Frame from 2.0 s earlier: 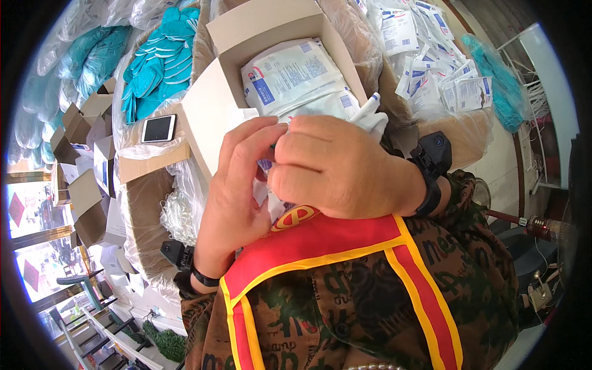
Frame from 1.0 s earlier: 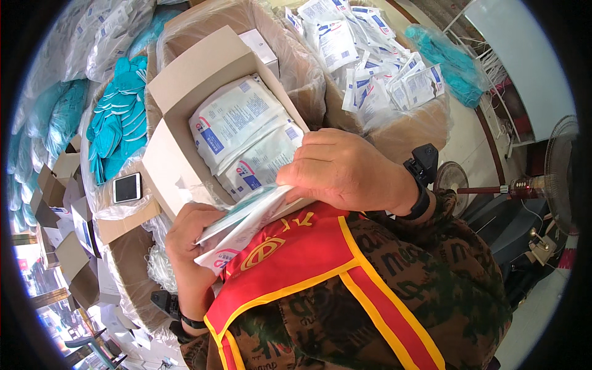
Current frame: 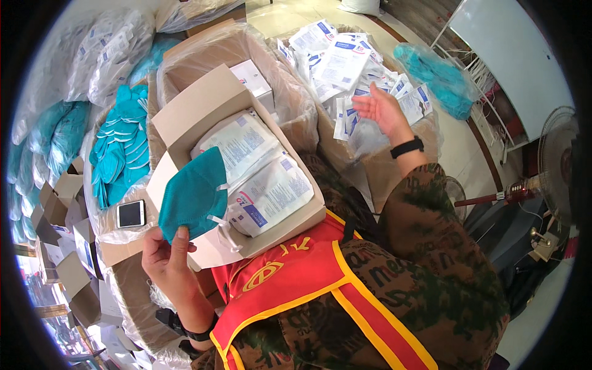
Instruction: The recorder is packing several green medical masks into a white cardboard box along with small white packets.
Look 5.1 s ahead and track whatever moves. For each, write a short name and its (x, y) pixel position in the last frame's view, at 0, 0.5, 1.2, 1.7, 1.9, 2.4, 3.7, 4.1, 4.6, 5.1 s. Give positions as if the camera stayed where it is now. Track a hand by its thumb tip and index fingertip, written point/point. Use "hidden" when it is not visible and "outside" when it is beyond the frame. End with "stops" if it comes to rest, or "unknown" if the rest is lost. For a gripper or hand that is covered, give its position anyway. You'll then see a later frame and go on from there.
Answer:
teal folded masks (bunch): (194, 196) (243, 195) (227, 208) (209, 246) (205, 220) (180, 283) (205, 278) (205, 279) (210, 250) (227, 251)
white printed mask packet: (242, 146) (242, 146) (242, 146) (242, 146) (242, 146) (242, 146) (242, 146) (212, 179) (196, 215) (210, 231)
left hand: (179, 228)/(171, 230) (232, 213)/(221, 212) (192, 214)/(192, 207) (159, 222)/(185, 230) (164, 225)/(188, 209) (122, 255)/(138, 269) (152, 234)/(171, 250) (152, 234)/(171, 250) (188, 203)/(173, 188) (216, 206)/(213, 205)
right hand: (373, 84)/(361, 90) (261, 185)/(243, 159) (273, 201)/(258, 194) (230, 253)/(223, 245) (226, 224)/(217, 217) (234, 223)/(229, 213) (234, 162)/(218, 141) (230, 156)/(215, 138) (227, 161)/(224, 157) (251, 190)/(252, 187)

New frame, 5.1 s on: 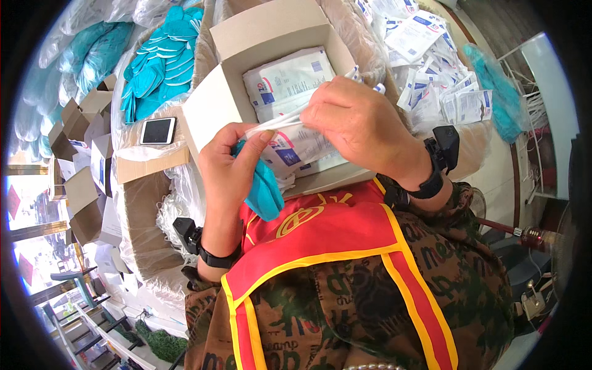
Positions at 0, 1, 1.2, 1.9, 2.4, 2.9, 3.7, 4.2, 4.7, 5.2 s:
teal folded masks (bunch): (262, 188) (273, 206) (245, 179) (261, 225) (213, 220) (194, 207) (275, 206) (241, 186) (267, 221) (270, 222)
white printed mask packet: (298, 146) (299, 199) (316, 165) (302, 205) (341, 156) (335, 176) (331, 208) (327, 226) (321, 220) (332, 218)
white printed mask packet: hidden hidden hidden hidden (294, 151) (294, 151) (288, 174) (296, 165) (267, 130) (281, 130)
clear-backed packet with teal mask: hidden (323, 95) (296, 103) stops
left hand: (264, 135)/(260, 134) (260, 142)/(259, 155) (226, 124)/(229, 143) (273, 186)/(278, 166) (181, 173)/(175, 169) (120, 180)/(145, 195) (276, 143)/(275, 153) (228, 120)/(232, 131) (274, 175)/(273, 148) (278, 177)/(289, 145)
right hand: (315, 126)/(316, 122) (285, 160)/(287, 156) (288, 217)/(288, 216) (305, 154)/(308, 148) (388, 118)/(388, 115) (298, 118)/(303, 105) (303, 154)/(302, 148) (324, 198)/(326, 196) (308, 163)/(309, 158) (312, 181)/(313, 172)

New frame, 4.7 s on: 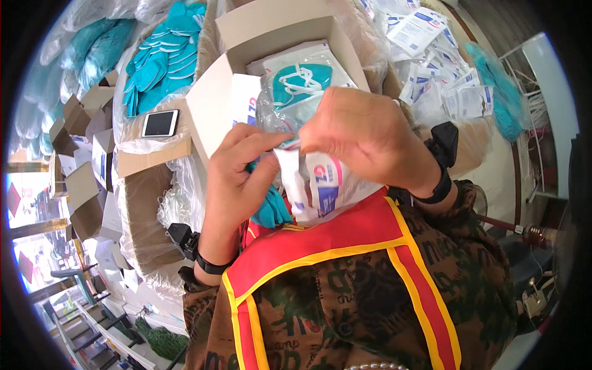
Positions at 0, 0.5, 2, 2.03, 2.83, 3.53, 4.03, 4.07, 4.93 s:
teal folded masks (bunch): (270, 207) (273, 208) (232, 201) (237, 199) (277, 199) (241, 180) (264, 212) (265, 212) (197, 203)
white printed mask packet: (331, 185) (336, 190) (354, 169) (354, 168) (341, 188) (354, 192) (417, 121) (418, 122) (440, 157)
white printed mask packet: (273, 111) (286, 111) (381, 101) (386, 101) (399, 101) (420, 109) (427, 105) (427, 105) (434, 101)
white printed mask packet: hidden hidden (295, 145) (295, 145) (293, 172) (289, 158) (306, 175) (307, 175) (379, 84)
teal folded mask: hidden hidden hidden hidden hidden (305, 147) (303, 153) (304, 154) (180, 112)
left hand: (278, 161)/(277, 133) (281, 163)/(293, 131) (210, 147)/(207, 150) (219, 146)/(215, 143) (270, 131)/(268, 141) (241, 123)/(231, 112) (288, 175)/(286, 141) (287, 176)/(284, 143) (147, 149)/(152, 153)
right hand: (312, 146)/(314, 140) (316, 164)/(317, 154) (308, 126)/(311, 118) (309, 125)/(312, 118) (311, 155)/(309, 154) (339, 168)/(338, 164) (329, 184)/(341, 184) (332, 186)/(344, 185) (453, 95)/(447, 85)

